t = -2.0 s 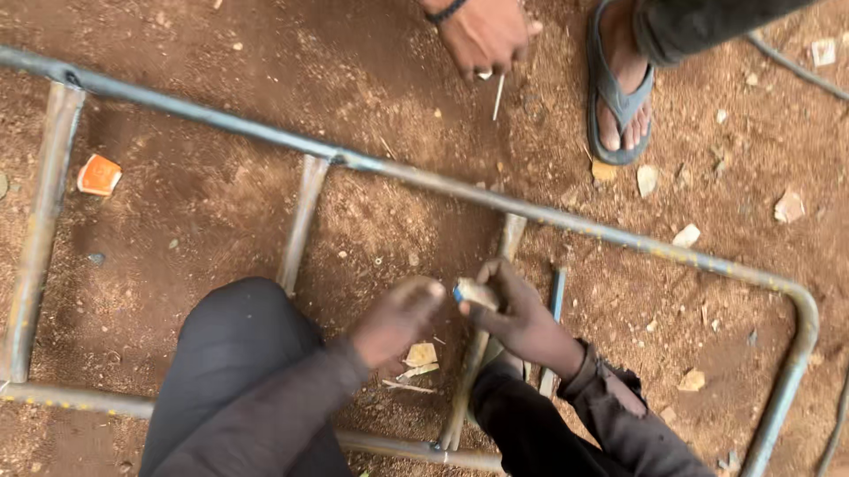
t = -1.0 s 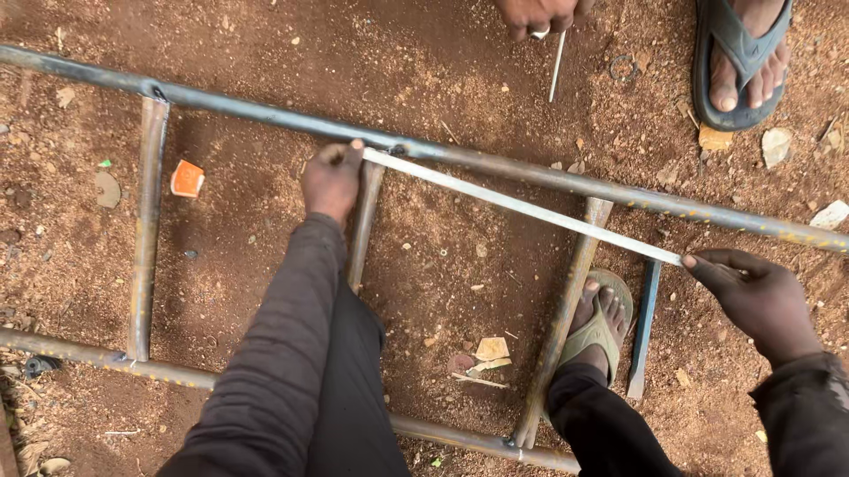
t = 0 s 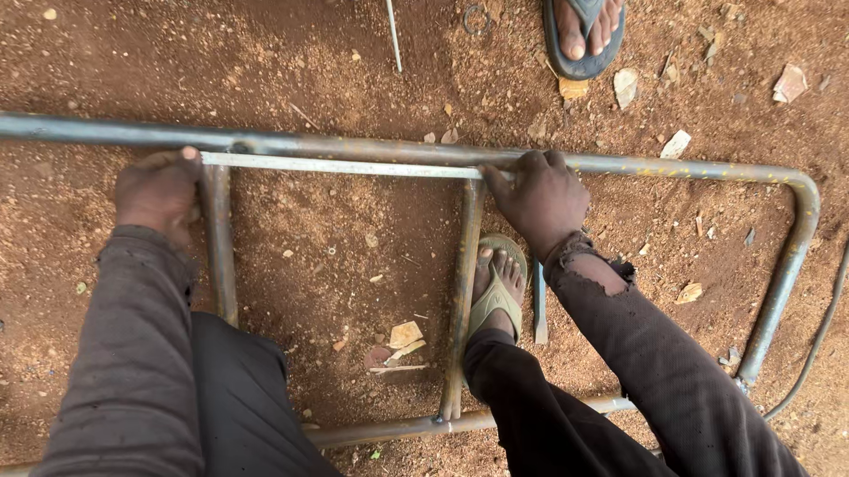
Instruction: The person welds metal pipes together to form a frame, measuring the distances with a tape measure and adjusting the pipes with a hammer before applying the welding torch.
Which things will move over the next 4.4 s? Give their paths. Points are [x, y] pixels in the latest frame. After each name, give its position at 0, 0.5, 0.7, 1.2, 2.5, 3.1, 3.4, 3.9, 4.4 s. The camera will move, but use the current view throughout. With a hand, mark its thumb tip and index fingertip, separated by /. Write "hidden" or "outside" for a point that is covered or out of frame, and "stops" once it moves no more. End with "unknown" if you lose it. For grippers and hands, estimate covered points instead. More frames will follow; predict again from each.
tape measure with white blade: [345, 167] [343, 171] [343, 171] [342, 173] [354, 174] [426, 184] [436, 159] [424, 188] [422, 189]
left hand: [193, 160]/[202, 163] [193, 161]/[203, 169] [193, 163]/[201, 171] [195, 164]/[202, 173] [190, 167]/[190, 173] [177, 158]/[176, 157] [180, 154]/[179, 156] [188, 166]/[190, 170] [189, 171]/[191, 175]
right hand: [484, 176]/[512, 180] [479, 176]/[505, 174] [479, 175]/[505, 175] [477, 174]/[506, 178] [502, 179]/[520, 175] [643, 233]/[660, 229] [652, 256]/[676, 260] [652, 264]/[675, 268] [645, 269]/[655, 276]

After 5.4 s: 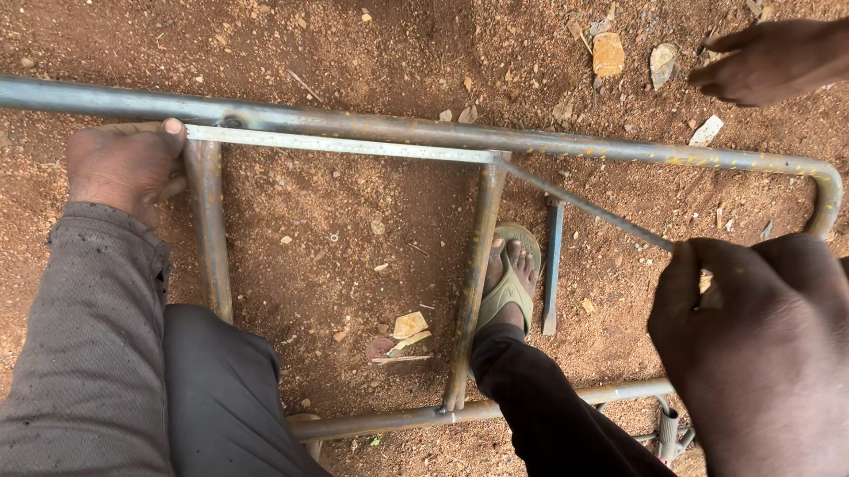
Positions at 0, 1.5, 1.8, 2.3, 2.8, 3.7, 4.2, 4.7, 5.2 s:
right hand: [688, 250]/[702, 261] [692, 238]/[708, 243] [687, 234]/[704, 239] [686, 233]/[699, 237] [688, 233]/[702, 245] [693, 228]/[710, 237] stops

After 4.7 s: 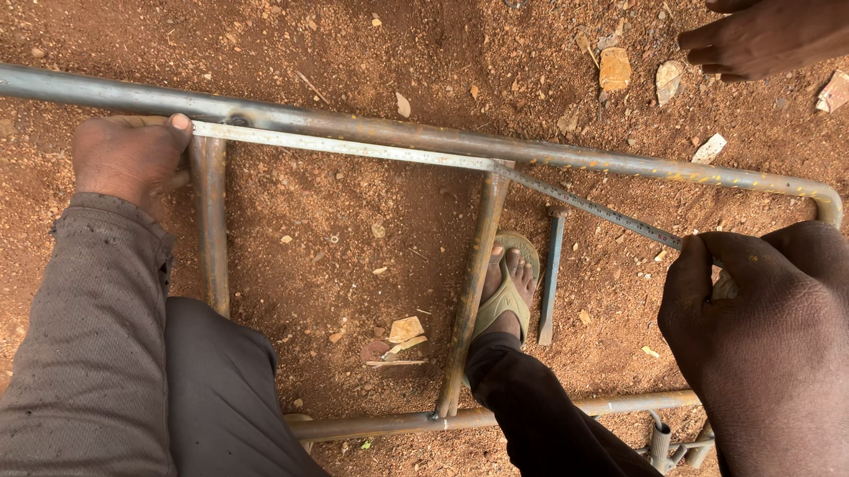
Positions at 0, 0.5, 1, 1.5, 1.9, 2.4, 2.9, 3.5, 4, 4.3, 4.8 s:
tape measure with white blade: [448, 160] [449, 161] [448, 162] [447, 162] [445, 163] [415, 200] [427, 223] [457, 345] [475, 418] [400, 404] [345, 414]
left hand: [182, 122]/[179, 132] [182, 122]/[180, 133] [181, 124]/[178, 132] [179, 122]/[179, 131] [176, 124]/[175, 133] [194, 141]/[188, 151] [190, 214]/[160, 199] [149, 234]/[111, 217] [243, 210]/[214, 190] [163, 252]/[151, 213] [122, 462]/[140, 445]
right hand: [702, 246]/[718, 249] [702, 241]/[716, 245] [703, 241]/[719, 246] [705, 244]/[720, 249] [705, 243]/[719, 248] [617, 263]/[639, 265] [566, 303]/[583, 308] [507, 387]/[523, 394] [559, 436]/[570, 442] [529, 424]/[540, 424] [504, 391]/[518, 398]

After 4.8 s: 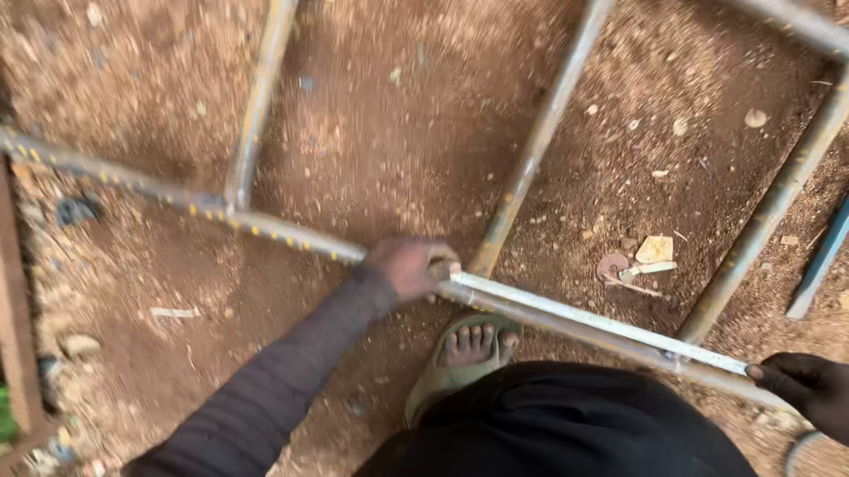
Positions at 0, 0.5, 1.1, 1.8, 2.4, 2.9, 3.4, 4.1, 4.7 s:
tape measure with white blade: [600, 322] [598, 321] [578, 327] [653, 356] [626, 368] [650, 357] [650, 351] stops
left hand: [454, 268]/[455, 268] [457, 265]/[457, 262] [456, 278]/[459, 253] [427, 274]/[413, 271] [422, 280]/[414, 276] [418, 277]/[406, 275] stops
right hand: [749, 371]/[757, 387] [744, 380]/[756, 399] [730, 387]/[733, 395] outside unknown

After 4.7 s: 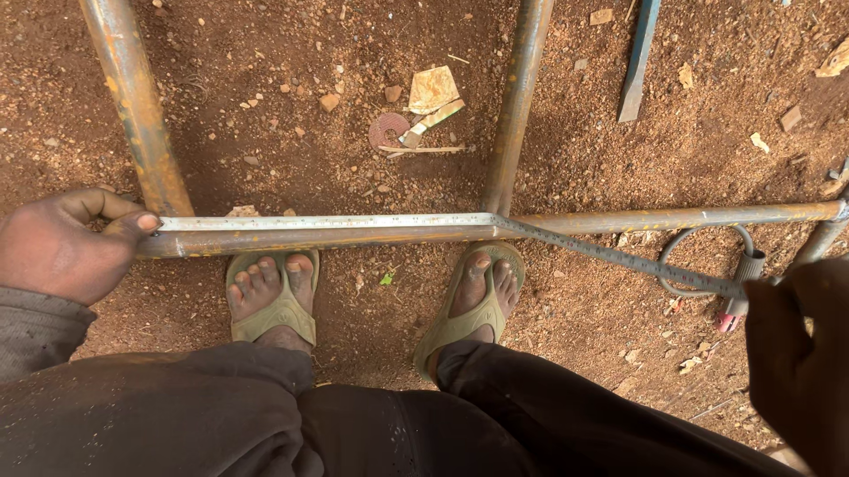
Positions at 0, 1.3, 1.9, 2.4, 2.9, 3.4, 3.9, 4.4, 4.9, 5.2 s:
tape measure with white blade: [459, 219] [457, 240] [454, 244] [453, 246] [452, 256] [461, 255] [460, 252] [458, 252] [461, 263] [460, 258]
left hand: [150, 220]/[141, 226] [150, 232]/[145, 237] [152, 245]/[146, 247] [159, 249]/[158, 256] [149, 268]/[148, 273] [149, 266]/[147, 279] [151, 266]/[147, 278] [150, 269]/[147, 277] stops
right hand: [758, 289]/[770, 309] [764, 168]/[789, 185] [756, 174]/[782, 174] [742, 169]/[770, 165] [744, 177]/[771, 178] [779, 168]/[791, 182] [778, 165]/[796, 181] [761, 171]/[783, 183] [768, 191]/[789, 202] [767, 200]/[787, 213]

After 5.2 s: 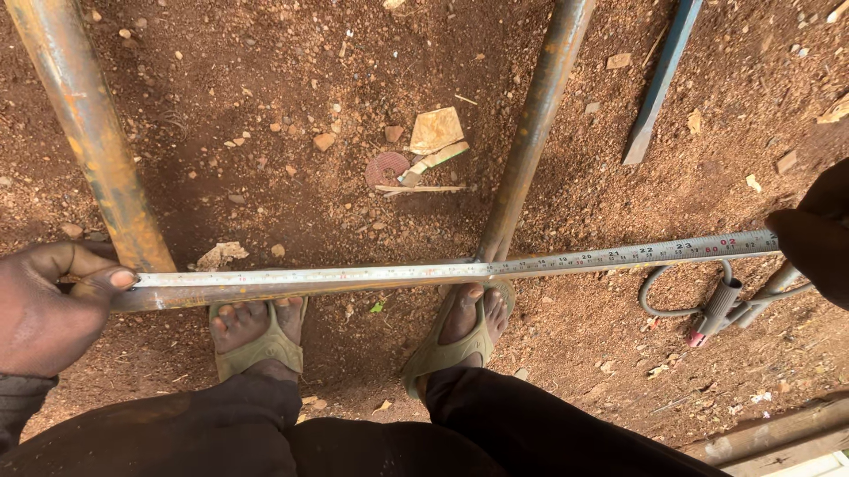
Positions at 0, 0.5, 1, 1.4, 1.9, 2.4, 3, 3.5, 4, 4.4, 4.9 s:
tape measure with white blade: [459, 270] [607, 373] [769, 388] outside outside outside outside outside outside outside outside
left hand: [128, 270]/[128, 274] [217, 282]/[210, 277] outside outside outside outside outside outside outside outside outside
right hand: [769, 230]/[786, 245] [764, 246]/[783, 260] [791, 326]/[807, 349] outside outside outside outside outside outside outside outside

